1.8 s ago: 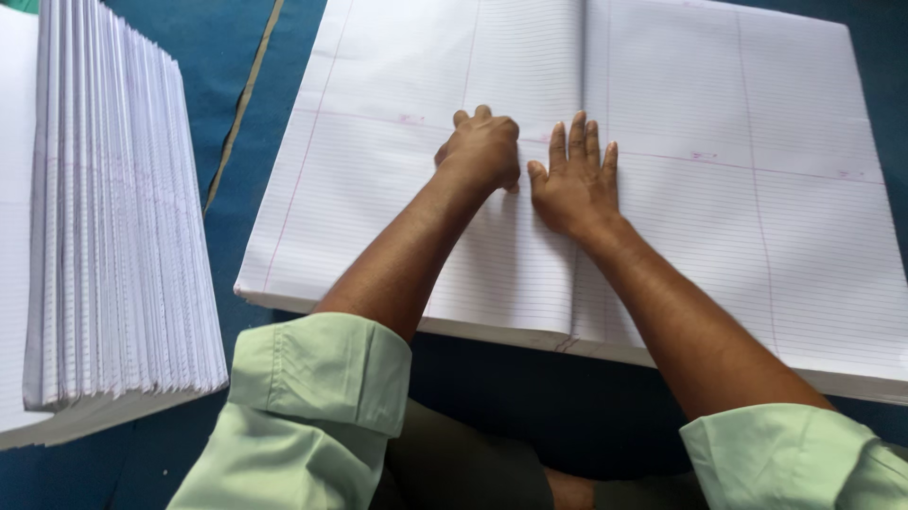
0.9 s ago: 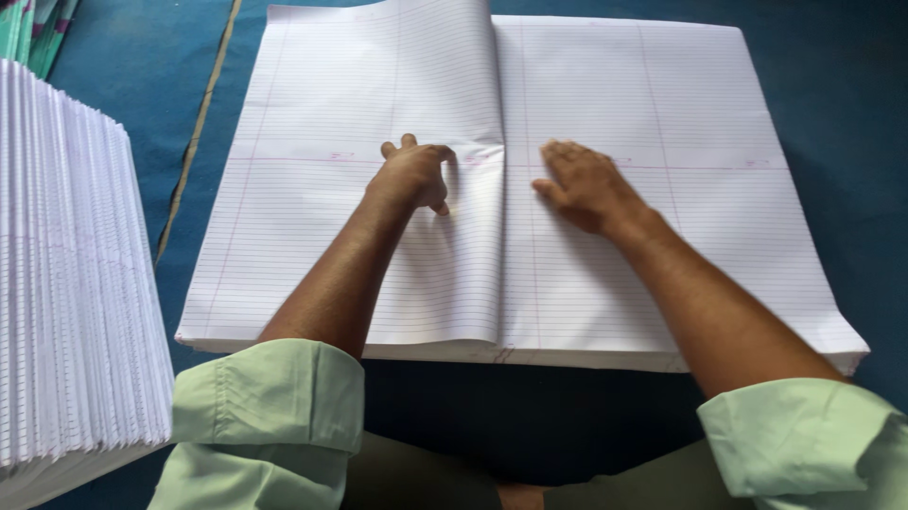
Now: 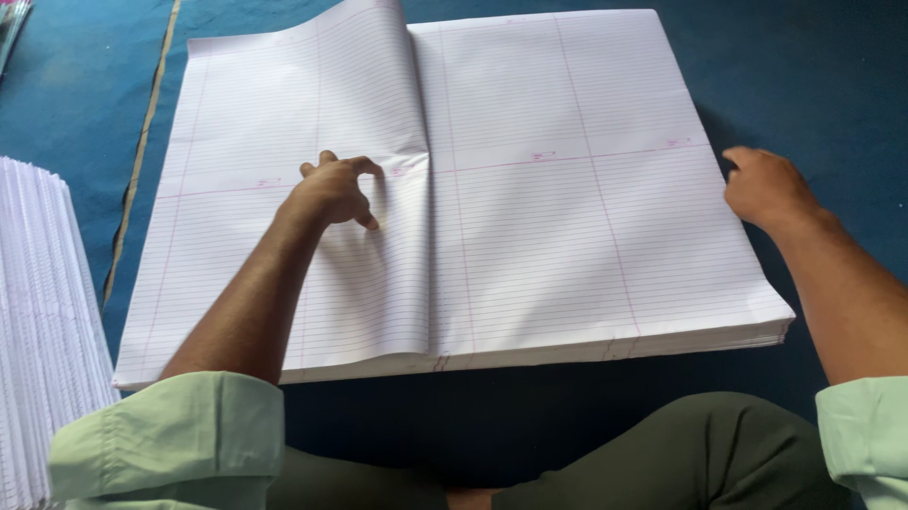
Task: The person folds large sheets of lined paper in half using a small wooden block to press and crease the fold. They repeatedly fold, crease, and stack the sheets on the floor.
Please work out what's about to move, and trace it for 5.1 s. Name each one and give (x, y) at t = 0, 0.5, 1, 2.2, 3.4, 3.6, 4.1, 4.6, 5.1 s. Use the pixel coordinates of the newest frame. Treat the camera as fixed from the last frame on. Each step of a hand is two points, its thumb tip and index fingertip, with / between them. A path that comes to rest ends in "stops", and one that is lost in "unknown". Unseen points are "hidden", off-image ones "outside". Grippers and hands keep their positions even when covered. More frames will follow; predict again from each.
folded lined paper sheets: (295, 184) (294, 188) (293, 187) (296, 184) (303, 184) (305, 187) (314, 191) stops
small wooden block: hidden hidden (747, 222) (439, 184) (434, 103) (433, 86) (434, 47) (438, 28) (438, 36)
left hand: (375, 228)/(381, 173) (371, 231)/(377, 176) (372, 230)/(378, 175) (380, 228)/(386, 170) (379, 229)/(390, 176) (375, 227)/(391, 177) (364, 219)/(393, 177) (372, 215)/(393, 180) (371, 213)/(391, 193)
right hand: (733, 174)/(731, 154) (720, 237)/(736, 234) (740, 229)/(752, 217) (447, 192)/(425, 163) (436, 114)/(428, 85) (436, 98)/(430, 71) (439, 58)/(433, 34) (440, 34)/(442, 8) (439, 45)/(438, 18)

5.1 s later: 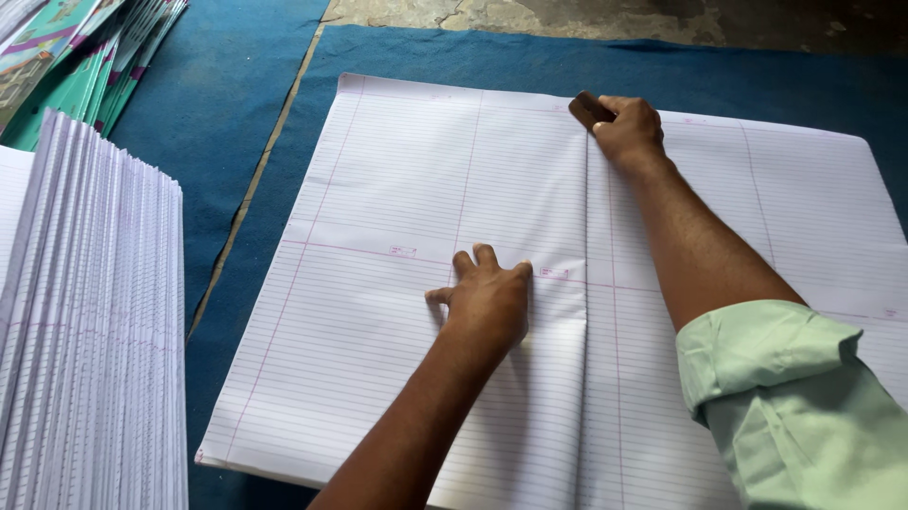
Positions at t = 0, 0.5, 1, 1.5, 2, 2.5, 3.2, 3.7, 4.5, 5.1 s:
small wooden block: (597, 118) (594, 165) (592, 227) (583, 312) (591, 421) (596, 490) (699, 348) (741, 334) (771, 356) (771, 356)
left hand: (499, 306)/(521, 284) (494, 309)/(526, 269) (498, 312)/(520, 263) (507, 319)/(514, 255) (508, 319)/(512, 255) (506, 320)/(507, 257) (506, 316)/(503, 255) (506, 316)/(505, 259) (509, 320)/(503, 280) (490, 297)/(492, 286)
right hand: (597, 127)/(601, 98) (590, 173)/(584, 146) (587, 235)/(577, 204) (585, 310)/(563, 275) (587, 407)/(552, 377) (598, 476)/(559, 450) (695, 342)/(677, 306) (735, 321)/(734, 305) (573, 272)/(599, 264) (571, 256)/(572, 270)

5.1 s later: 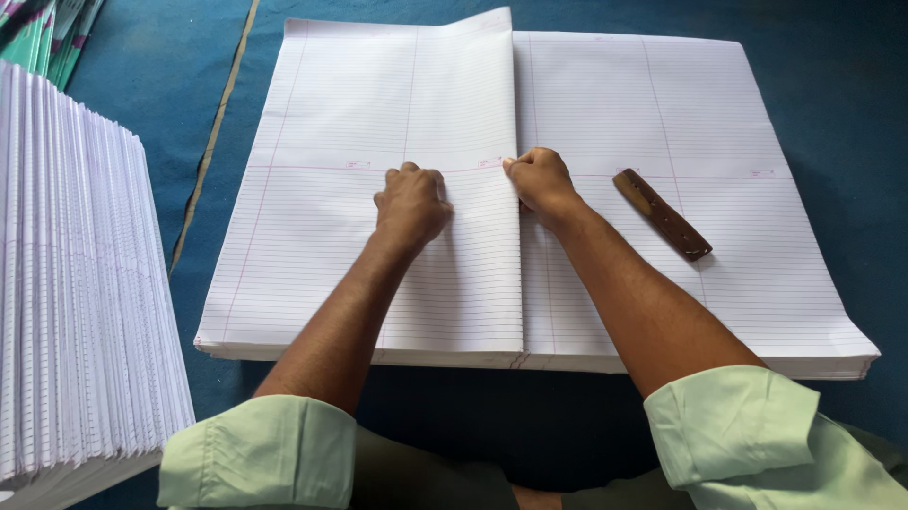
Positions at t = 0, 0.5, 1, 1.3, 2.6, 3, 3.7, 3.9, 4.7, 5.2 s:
folded lined paper sheets: (383, 170) (441, 171) (471, 174) (451, 174) (414, 161) (408, 165) (411, 170) (410, 171) (413, 173) (418, 168)
left hand: (441, 205)/(442, 197) (376, 193)/(367, 186) (340, 193)/(339, 194) (332, 190)/(333, 185) (356, 182)/(341, 184) (351, 187)/(343, 183) (342, 184)/(340, 183) (345, 183)/(340, 182) (345, 182)/(335, 184) (364, 175)/(369, 182)
right hand: (505, 160)/(509, 174) (568, 149)/(570, 161) (588, 135)/(595, 148) (551, 130)/(539, 133) (417, 181)/(446, 141) (398, 185)/(431, 148) (392, 194)/(428, 157) (392, 189)/(434, 153) (395, 200)/(436, 152) (397, 195)/(453, 139)

